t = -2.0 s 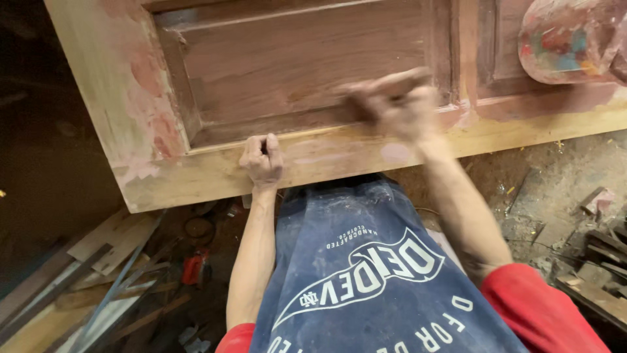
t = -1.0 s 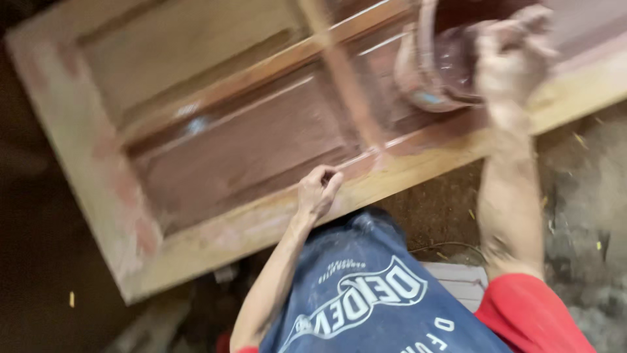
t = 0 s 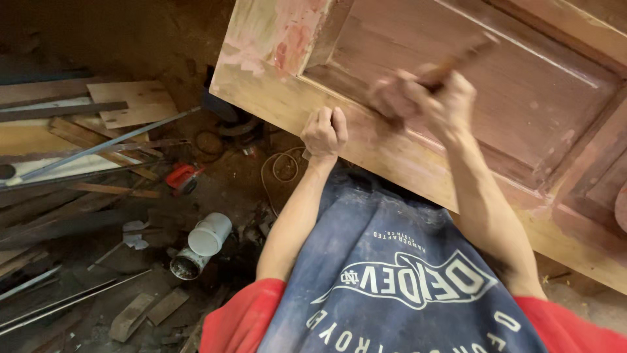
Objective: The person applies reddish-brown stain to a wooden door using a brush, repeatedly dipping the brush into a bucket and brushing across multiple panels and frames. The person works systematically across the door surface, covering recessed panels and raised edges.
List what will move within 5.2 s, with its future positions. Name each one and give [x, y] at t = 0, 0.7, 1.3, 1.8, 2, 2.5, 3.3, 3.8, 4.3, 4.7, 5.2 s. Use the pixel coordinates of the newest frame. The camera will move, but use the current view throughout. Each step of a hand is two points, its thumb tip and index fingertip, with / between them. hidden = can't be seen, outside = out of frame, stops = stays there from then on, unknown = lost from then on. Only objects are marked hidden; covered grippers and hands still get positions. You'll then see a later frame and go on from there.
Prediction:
wooden-handled paintbrush: [431, 80] [557, 165] [348, 38] [500, 153] [602, 218] [378, 107] [326, 53] outside [373, 38] outside [605, 32]
left hand: [337, 107]/[333, 117] [338, 110]/[334, 121] [317, 112]/[324, 121] [334, 117]/[336, 127] [340, 120]/[339, 127] [322, 107]/[330, 118] [301, 96]/[307, 100] [302, 98]/[306, 104] [294, 100]/[305, 111] [305, 101]/[311, 113] [314, 95]/[315, 105]
right hand: [409, 78]/[418, 78] [530, 162]/[543, 163] [337, 32]/[342, 38] [495, 146]/[501, 148] [593, 211]/[601, 209] [374, 110]/[381, 109] [324, 37]/[323, 33] outside [363, 33]/[371, 36] outside [597, 36]/outside

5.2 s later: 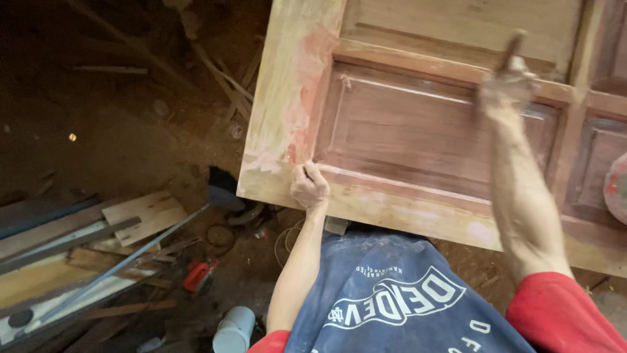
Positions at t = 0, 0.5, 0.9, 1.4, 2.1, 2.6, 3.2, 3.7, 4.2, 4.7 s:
wooden-handled paintbrush: [505, 71] [329, 88] [343, 142] [569, 192] [367, 117] [367, 147] [603, 202] [452, 123] [592, 122] [350, 44]
left hand: [309, 161]/[310, 169] [295, 168]/[305, 178] [303, 173]/[308, 183] [314, 194]/[320, 208] [286, 194]/[299, 205] [289, 195]/[299, 206] [320, 187]/[326, 201] [399, 193]/[395, 205] [401, 183]/[394, 189] [394, 180]/[386, 186]
right hand: [500, 74]/[520, 57] [320, 76]/[324, 75] [341, 159]/[350, 150] [561, 191]/[575, 186] [350, 108]/[356, 111] [352, 146]/[357, 149] [578, 186]/[585, 185] [450, 114]/[455, 106] [592, 122]/[599, 118] [351, 46]/[354, 47]

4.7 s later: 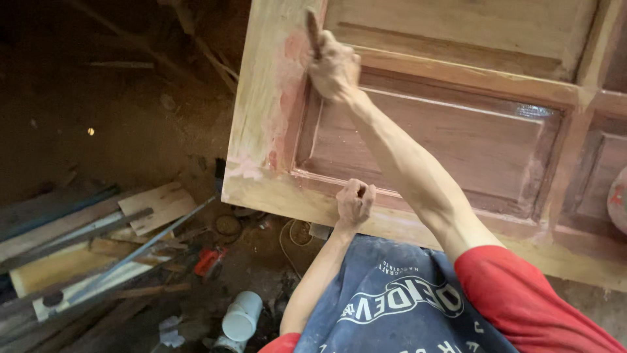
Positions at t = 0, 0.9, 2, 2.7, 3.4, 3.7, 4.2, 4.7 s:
wooden-handled paintbrush: [315, 47] [586, 166] [599, 221] outside outside outside [439, 9] [484, 26]
left hand: [372, 185]/[366, 191] [366, 192]/[361, 201] [362, 192]/[358, 199] [410, 195]/[400, 213] [497, 211]/[481, 222] [463, 149]/[449, 160] [311, 49]/[309, 64] [292, 38]/[289, 53]
right hand: [317, 49]/[320, 49] [593, 151]/[608, 154] [598, 206]/[592, 210] outside outside outside [426, 5]/[427, 3] [474, 23]/[478, 26]

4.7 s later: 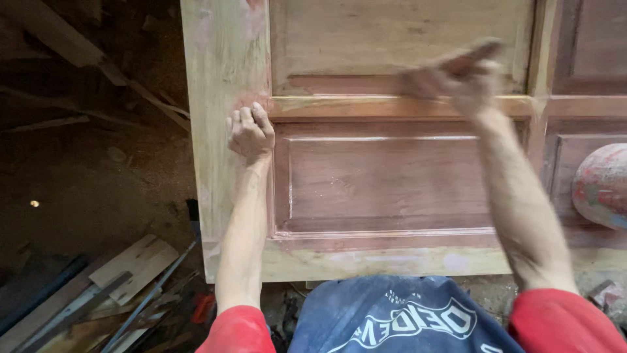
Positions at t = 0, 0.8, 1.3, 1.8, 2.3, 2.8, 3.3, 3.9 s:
wooden-handled paintbrush: [449, 71] [271, 44] [470, 51] [343, 50] [334, 45] [561, 66] [542, 61] [324, 80]
left hand: [255, 103]/[254, 115] [240, 104]/[245, 113] [243, 98]/[246, 108] [243, 100]/[247, 112] [249, 100]/[250, 112] [267, 99]/[261, 113] [269, 102]/[261, 113] [261, 102]/[259, 113]
right hand: [439, 68]/[442, 69] [257, 57]/[266, 50] [452, 50]/[459, 49] [336, 45]/[339, 42] [325, 56]/[334, 50] [549, 58]/[560, 62] [528, 46]/[545, 54] [315, 78]/[322, 78]

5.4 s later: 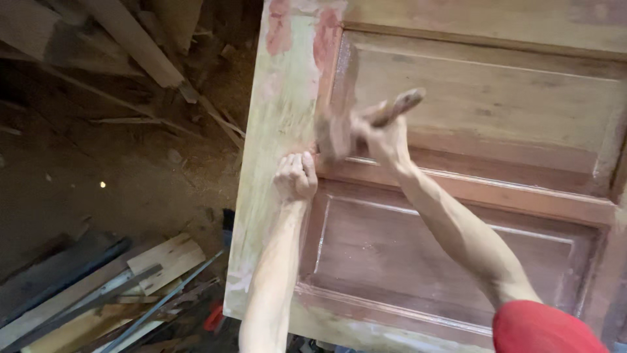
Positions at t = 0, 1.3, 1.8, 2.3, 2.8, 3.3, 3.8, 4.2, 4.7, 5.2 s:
wooden-handled paintbrush: [367, 121] [334, 104] [325, 146] [414, 21] [560, 146] outside outside outside outside outside
left hand: [305, 154]/[305, 163] [304, 151]/[304, 160] [300, 151]/[301, 157] [304, 151]/[305, 157] [306, 141]/[305, 150] [397, 207]/[391, 215] [507, 258]/[487, 261] [507, 246]/[491, 247] [490, 235]/[479, 236] [459, 224]/[451, 229]
right hand: [357, 112]/[366, 114] [329, 116]/[336, 113] [317, 141]/[329, 142] [414, 10]/[422, 18] [565, 131]/[568, 140] outside outside outside outside unknown

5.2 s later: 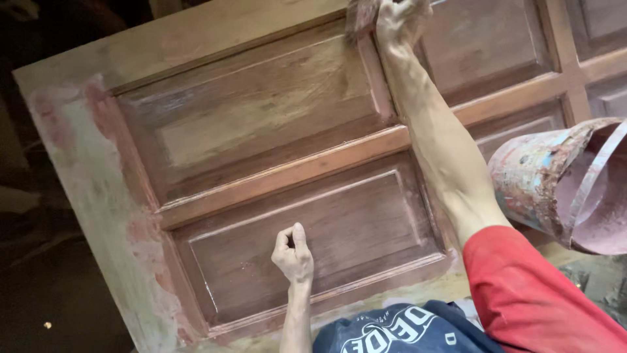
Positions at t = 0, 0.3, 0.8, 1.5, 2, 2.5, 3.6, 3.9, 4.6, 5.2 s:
wooden-handled paintbrush: [431, 103] [419, 106] [346, 12] [363, 28] [223, 45] [289, 43] outside [270, 20] [93, 79] [250, 23]
left hand: [297, 225]/[299, 231] [299, 217]/[301, 223] [295, 220]/[298, 225] [301, 216]/[304, 223] [293, 216]/[294, 222] [292, 223]/[295, 226] [295, 219]/[299, 224] [287, 220]/[292, 223] [263, 230]/[270, 235] [281, 224]/[287, 231]

